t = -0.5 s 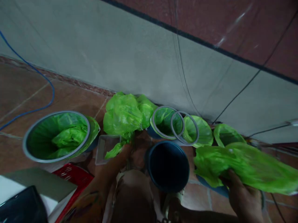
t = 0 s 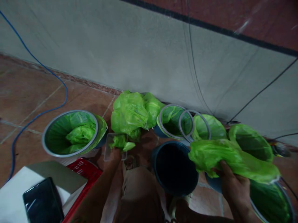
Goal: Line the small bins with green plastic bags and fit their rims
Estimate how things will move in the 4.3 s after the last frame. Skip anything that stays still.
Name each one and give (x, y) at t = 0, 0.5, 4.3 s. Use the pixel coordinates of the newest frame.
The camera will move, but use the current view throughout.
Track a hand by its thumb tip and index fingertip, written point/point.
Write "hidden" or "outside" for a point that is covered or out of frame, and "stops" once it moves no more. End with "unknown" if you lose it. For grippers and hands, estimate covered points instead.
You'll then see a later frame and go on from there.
green plastic bin bag: (229, 160) (225, 175) (211, 222)
right hand: (221, 161)/(220, 161) (241, 176)/(238, 184) outside/(226, 210)

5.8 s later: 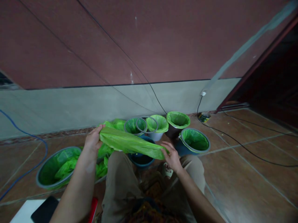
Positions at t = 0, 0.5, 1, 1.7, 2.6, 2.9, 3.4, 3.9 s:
green plastic bin bag: (131, 143) (133, 145) (135, 146) (148, 144) (166, 138) (166, 140) (159, 138) (166, 140)
left hand: (104, 126)/(104, 126) (106, 128)/(104, 127) (107, 134)/(105, 129) (124, 128)/(124, 129) (130, 137)/(134, 137) (127, 145)/(132, 144) (119, 133)/(121, 131) (138, 158)/(143, 153)
right hand: (162, 149)/(160, 145) (164, 156)/(164, 146) (171, 150)/(170, 151) (173, 134)/(172, 129) (193, 109)/(196, 110) (196, 111)/(199, 112) (195, 118)/(199, 120) (196, 118)/(198, 118)

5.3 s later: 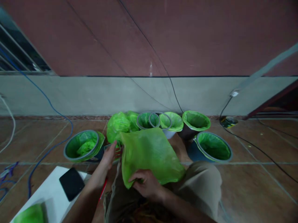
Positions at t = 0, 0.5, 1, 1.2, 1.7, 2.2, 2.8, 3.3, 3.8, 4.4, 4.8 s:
green plastic bin bag: (149, 156) (127, 171) (127, 171) (131, 166) (136, 146) (145, 118) (142, 128) (135, 135) (130, 154) (131, 168) (133, 170)
right hand: (135, 184)/(128, 184) (141, 158)/(139, 154) (151, 154)/(150, 156) (161, 145)/(161, 142) (171, 133)/(171, 126) (179, 134)/(178, 126) (185, 145)/(184, 146) (176, 138)/(176, 137) (170, 155)/(169, 154) (160, 159)/(158, 162) (155, 164)/(152, 154)

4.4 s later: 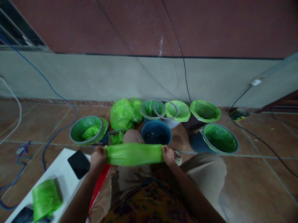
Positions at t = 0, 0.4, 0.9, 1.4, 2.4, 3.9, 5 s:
green plastic bin bag: (134, 154) (137, 157) (137, 131) (160, 129) (158, 129) (157, 135) (159, 131)
left hand: (106, 150)/(105, 151) (121, 154)/(120, 154) (126, 123)/(126, 123) (158, 130)/(159, 129) (153, 130)/(151, 127) (151, 124)/(153, 125) (142, 122)/(144, 123)
right hand: (163, 147)/(161, 150) (158, 153)/(156, 143) (157, 143)/(153, 135) (165, 134)/(162, 132) (165, 130)/(164, 132) (163, 141)/(161, 142) (178, 127)/(177, 128)

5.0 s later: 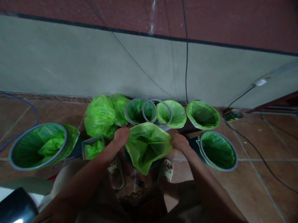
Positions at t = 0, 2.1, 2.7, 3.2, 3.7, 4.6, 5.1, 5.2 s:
green plastic bin bag: (148, 147) (145, 149) (147, 151) (148, 151) (147, 153) (149, 153) (149, 151) (149, 154)
left hand: (126, 134)/(128, 135) (127, 130)/(128, 130) (133, 128)/(133, 130) (136, 130)/(137, 129) (131, 130)/(133, 130) (133, 131)/(133, 133) (128, 134)/(129, 135) (124, 134)/(125, 134)

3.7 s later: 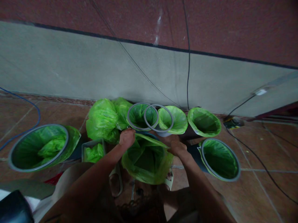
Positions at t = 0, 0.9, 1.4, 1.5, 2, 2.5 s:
left hand: (132, 134)/(134, 135) (134, 135)/(134, 137) (129, 139)/(130, 140) (125, 138)/(126, 138) (128, 140)/(130, 139) (132, 135)/(133, 137)
right hand: (168, 150)/(170, 144) (164, 148)/(166, 143) (166, 139)/(165, 141) (170, 142)/(169, 143) (170, 142)/(170, 144) (160, 142)/(158, 140)

